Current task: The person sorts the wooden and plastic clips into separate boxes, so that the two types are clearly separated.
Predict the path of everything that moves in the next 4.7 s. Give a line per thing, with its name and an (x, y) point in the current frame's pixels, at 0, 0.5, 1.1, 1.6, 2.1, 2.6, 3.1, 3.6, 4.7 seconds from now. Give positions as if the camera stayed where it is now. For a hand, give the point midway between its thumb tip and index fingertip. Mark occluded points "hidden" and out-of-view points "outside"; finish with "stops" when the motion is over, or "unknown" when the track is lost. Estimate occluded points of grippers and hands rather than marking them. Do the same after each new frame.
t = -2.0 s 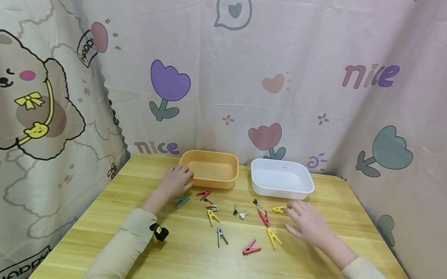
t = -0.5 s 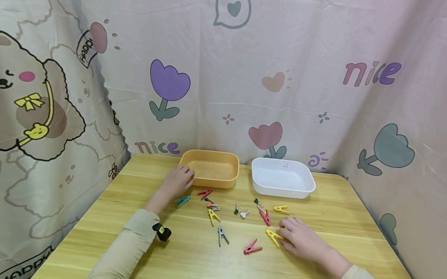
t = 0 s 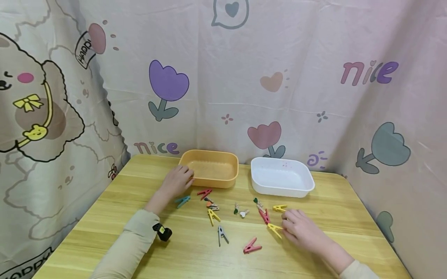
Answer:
yellow plastic clothespin: (275, 229) (271, 217) (261, 203) (253, 193) (246, 182) (239, 174) (233, 165) (229, 160) (225, 156)
right hand: (279, 233) (277, 222) (267, 206) (258, 195) (250, 184) (243, 176) (235, 167) (230, 162) (226, 159)

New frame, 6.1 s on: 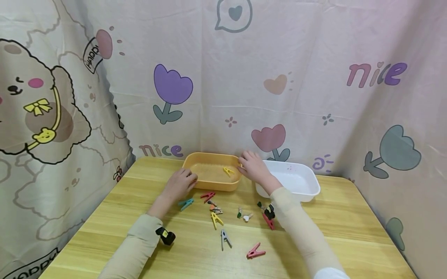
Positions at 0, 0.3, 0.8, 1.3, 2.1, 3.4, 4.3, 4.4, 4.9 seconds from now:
yellow plastic clothespin: (284, 212) (284, 212) (284, 212) (284, 212) (284, 212) (284, 212) (284, 210) (284, 209) (282, 202)
right hand: (234, 166) (239, 169) (253, 173) (271, 178) (289, 198) (288, 219) (288, 216) (288, 215) (286, 208)

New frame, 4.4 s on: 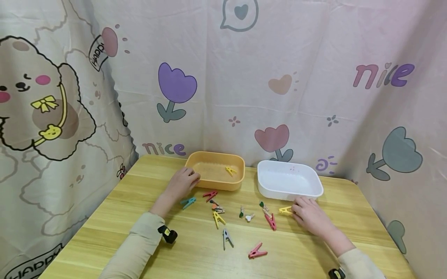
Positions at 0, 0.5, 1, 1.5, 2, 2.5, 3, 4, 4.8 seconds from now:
yellow plastic clothespin: (286, 210) (284, 203) (279, 193) (271, 184) (263, 176) (253, 170) (243, 165) (227, 164) (222, 176)
right hand: (290, 216) (288, 209) (283, 198) (274, 188) (266, 180) (256, 174) (245, 169) (228, 167) (222, 167)

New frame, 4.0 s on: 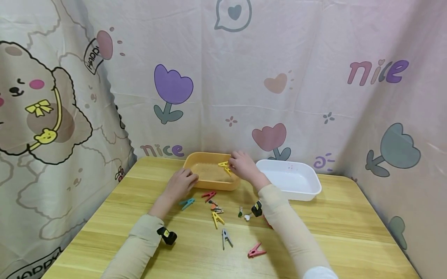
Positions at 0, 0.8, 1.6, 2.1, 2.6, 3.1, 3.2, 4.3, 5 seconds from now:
yellow plastic clothespin: (224, 164) (219, 177) stops
right hand: (225, 167) (220, 168) (223, 166) (229, 167) (236, 172) (245, 181) (248, 182) (269, 204) (271, 217)

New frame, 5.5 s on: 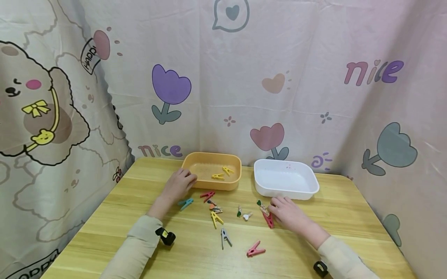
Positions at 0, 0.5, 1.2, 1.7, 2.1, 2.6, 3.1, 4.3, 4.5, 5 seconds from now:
red plastic clothespin: (269, 219) (267, 220) (263, 213) (260, 206) (257, 200) (252, 190) (245, 181) (229, 165) (226, 163) (221, 159)
right hand: (268, 216) (269, 218) (264, 213) (262, 205) (259, 199) (253, 190) (247, 181) (230, 165) (227, 163) (222, 160)

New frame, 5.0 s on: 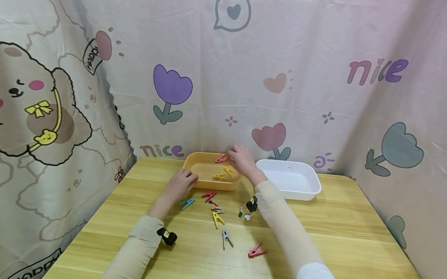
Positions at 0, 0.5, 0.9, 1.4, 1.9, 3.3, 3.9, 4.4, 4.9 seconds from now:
red plastic clothespin: (222, 159) (220, 157) (219, 156) (217, 171) stops
right hand: (223, 161) (220, 160) (220, 160) (219, 158) (221, 158) (235, 168) (250, 181) (256, 202) (257, 228)

